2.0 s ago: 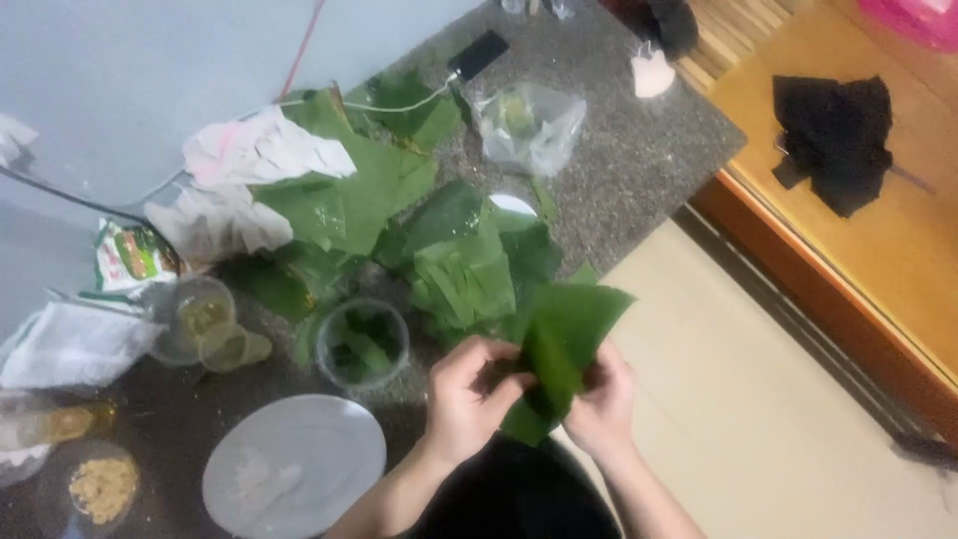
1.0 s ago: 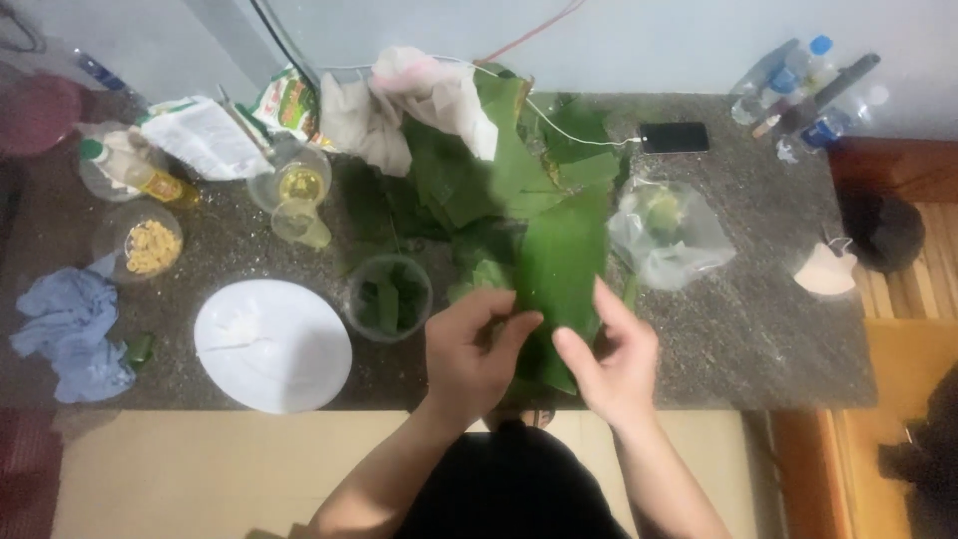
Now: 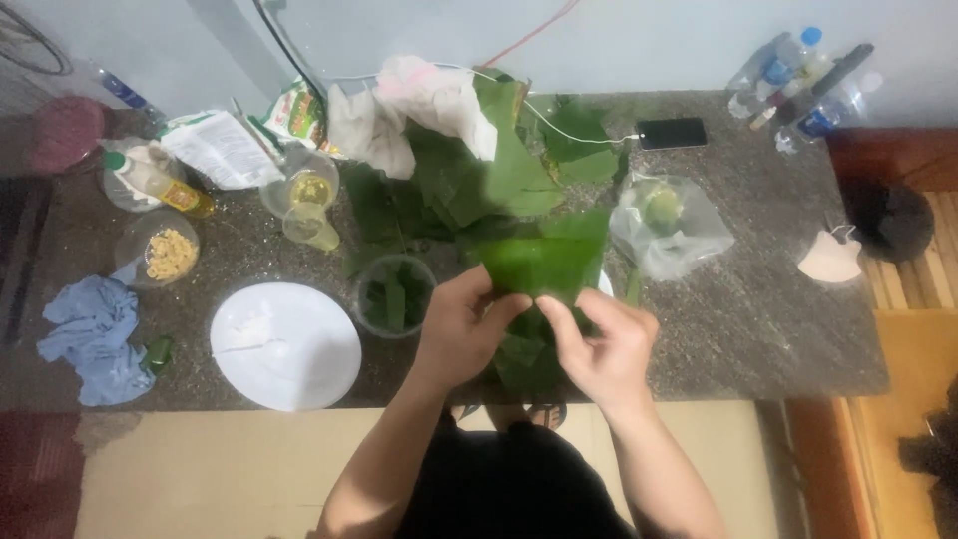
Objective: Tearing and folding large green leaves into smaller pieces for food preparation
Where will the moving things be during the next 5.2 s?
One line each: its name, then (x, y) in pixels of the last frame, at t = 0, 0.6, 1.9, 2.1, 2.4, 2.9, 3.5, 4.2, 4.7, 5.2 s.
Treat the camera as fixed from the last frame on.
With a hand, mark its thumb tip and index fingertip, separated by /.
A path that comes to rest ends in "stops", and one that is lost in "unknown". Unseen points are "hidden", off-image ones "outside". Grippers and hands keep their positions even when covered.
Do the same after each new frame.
glossy green banana leaf piece: (548, 273) (710, 239) (568, 272) (561, 251) (544, 252) (506, 236) (503, 293) hidden hidden hidden
narrow banana leaf strip: hidden hidden hidden hidden hidden (661, 189) (577, 279) (554, 302) (530, 299) (530, 299)
left hand: (524, 295)/(531, 278) (470, 303)/(477, 306) (526, 276)/(518, 278) (526, 277)/(500, 290) (523, 289)/(509, 302) (496, 248)/(523, 227) (496, 311)/(492, 309) (506, 333)/(487, 312) (517, 345)/(504, 325) (500, 323)/(501, 317)
right hand: (552, 302)/(554, 313) (705, 239)/(694, 268) (561, 290)/(647, 195) (544, 279)/(626, 194) (586, 239)/(660, 171) (632, 214)/(665, 173) (575, 288)/(572, 280) (549, 335)/(566, 317) (534, 341)/(549, 327) (533, 335)/(549, 322)

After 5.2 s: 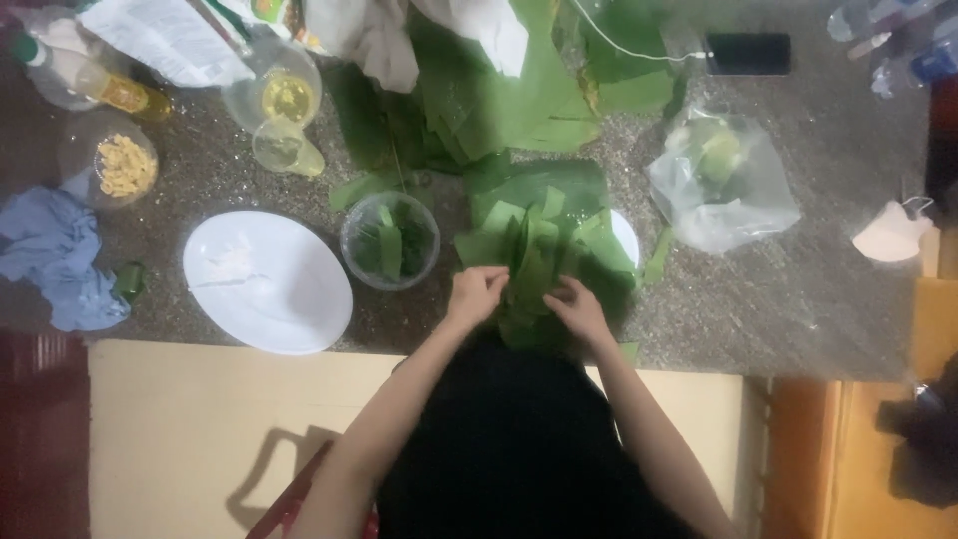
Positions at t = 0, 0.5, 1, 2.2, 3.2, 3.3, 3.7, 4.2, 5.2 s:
light green banana leaf piece: (486, 240) (486, 240) (486, 240) (500, 242) (516, 321) (519, 314) (521, 311) (510, 297) (462, 258)
left hand: (507, 277)/(508, 269) (514, 268)/(508, 250) (520, 306)/(513, 291) (490, 251)/(464, 208) (541, 348)/(534, 305) (540, 334)/(533, 310) (546, 316)/(542, 306) (535, 343)/(530, 334) (502, 293)/(487, 273)
right hand: (543, 297)/(562, 279) (539, 291)/(563, 275) (526, 312)/(532, 301) (516, 339)/(522, 314) (560, 332)/(572, 317) (562, 325)/(578, 307) (559, 319)/(569, 314) (566, 262)/(583, 251) (555, 244)/(565, 232)

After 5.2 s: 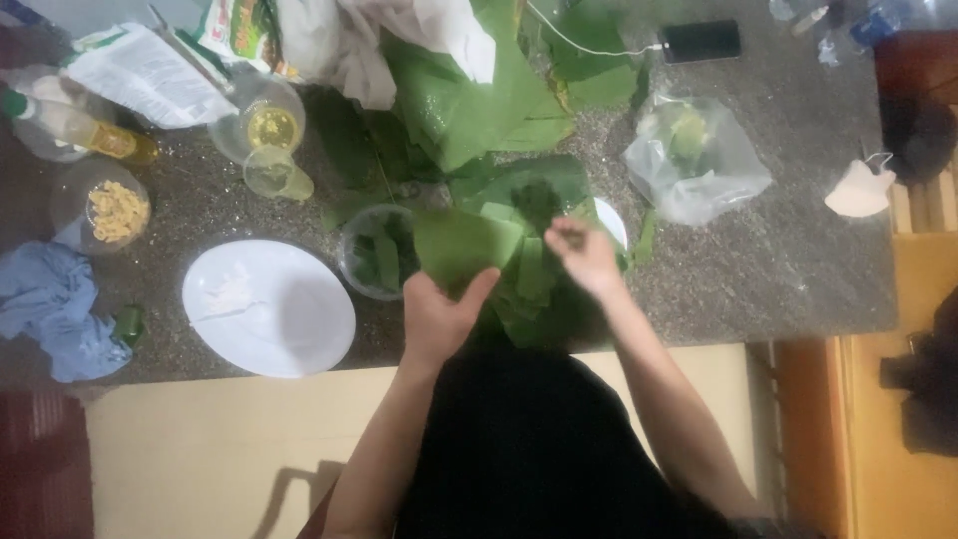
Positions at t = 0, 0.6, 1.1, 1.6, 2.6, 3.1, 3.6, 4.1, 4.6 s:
light green banana leaf piece: (461, 247) (476, 310) (505, 334) (542, 336) (541, 373) (523, 360) (510, 301) (479, 317) (502, 347)
left hand: (504, 276)/(487, 260) (498, 354)/(481, 335) (502, 339)/(490, 330) (544, 337)/(520, 347) (532, 350)/(540, 342) (514, 328)/(524, 330) (510, 338)/(500, 340) (452, 344)/(462, 350) (468, 341)/(483, 358)
right hand: (546, 232)/(555, 222) (542, 302)/(534, 304) (542, 326)/(540, 308) (581, 308)/(612, 287) (550, 337)/(584, 318) (543, 317)/(572, 313) (527, 324)/(575, 223) (483, 362)/(479, 294) (491, 368)/(487, 317)

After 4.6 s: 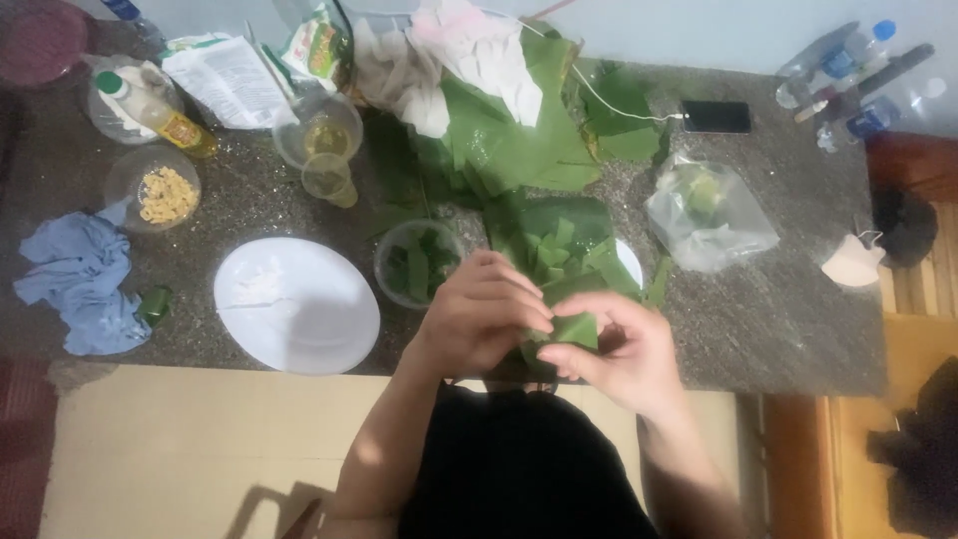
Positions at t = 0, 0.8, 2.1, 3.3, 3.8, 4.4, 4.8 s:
light green banana leaf piece: (566, 334) (596, 347) (631, 342) (686, 342) (690, 362) (704, 335) (650, 294)
small dark green leaf piece: hidden hidden (375, 247) hidden (608, 336) (460, 264) (418, 269)
left hand: (539, 323)/(550, 340) (581, 354)/(580, 362) (333, 194)/(359, 212) (660, 342)/(663, 346) (600, 316)/(600, 316) (462, 227)/(461, 236) (421, 225)/(422, 232)
right hand: (549, 355)/(553, 307) (568, 375)/(593, 354) (647, 395)/(657, 404) (654, 357)/(666, 347) (692, 355)/(687, 358) (716, 318)/(720, 313) (657, 299)/(663, 281)

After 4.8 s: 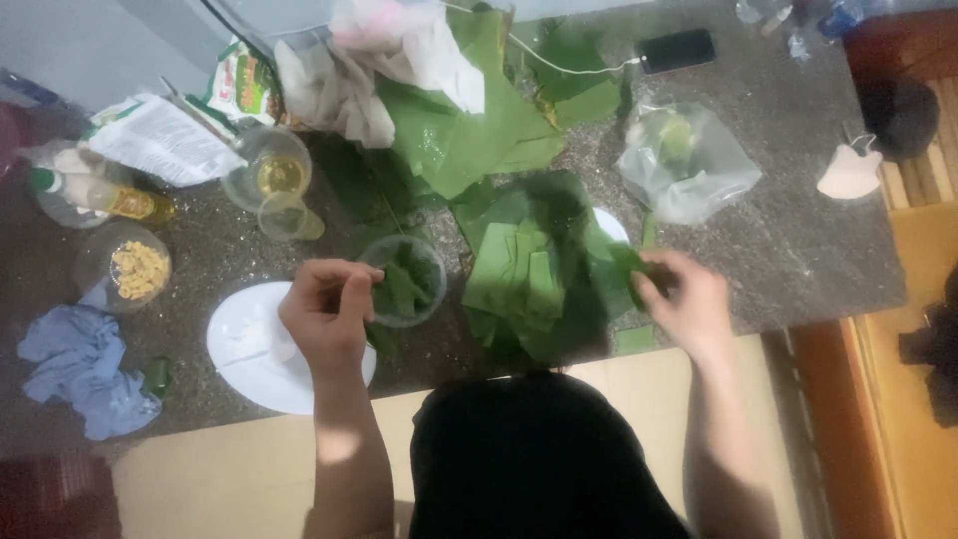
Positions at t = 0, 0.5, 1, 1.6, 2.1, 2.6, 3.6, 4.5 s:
small dark green leaf piece: (374, 314) (426, 307) (492, 321) (501, 310) (535, 333) (548, 336) hidden hidden
left hand: (366, 269)/(369, 275) (435, 300)/(438, 296) (481, 307)/(485, 302) (433, 286)/(437, 293) (521, 321)/(545, 307) (518, 344)/(530, 347) (637, 435)/(651, 419) (677, 216)/(697, 218)
right hand: (636, 276)/(639, 256) (505, 315)/(503, 272) (507, 328)/(503, 334) (549, 310)/(543, 317) (537, 320)/(532, 323) (570, 318)/(565, 319) (722, 212)/(724, 211) (760, 235)/(745, 240)

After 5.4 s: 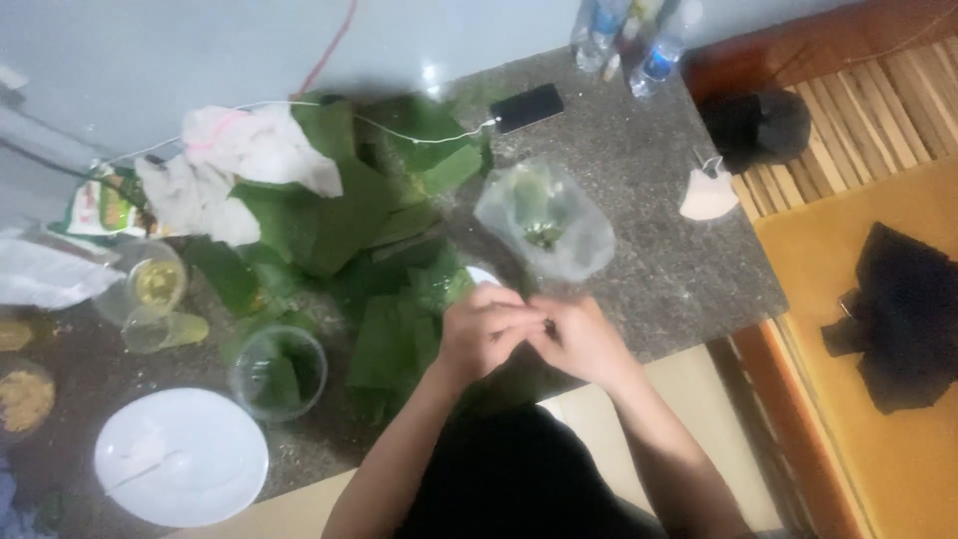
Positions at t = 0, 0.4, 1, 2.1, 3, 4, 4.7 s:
small dark green leaf piece: (545, 325) (385, 413) (186, 459) (250, 389) (272, 377) (247, 382) (238, 386)
left hand: (538, 318)/(541, 315) (393, 472)/(384, 437) (133, 432)/(145, 449) (246, 400)/(249, 394) (246, 371)/(251, 370) (218, 378)/(235, 389) (219, 409)/(228, 397)
right hand: (528, 326)/(533, 332) (385, 427)/(389, 395) (217, 466)/(227, 469) (305, 443)/(300, 430) (372, 426)/(379, 403) outside outside

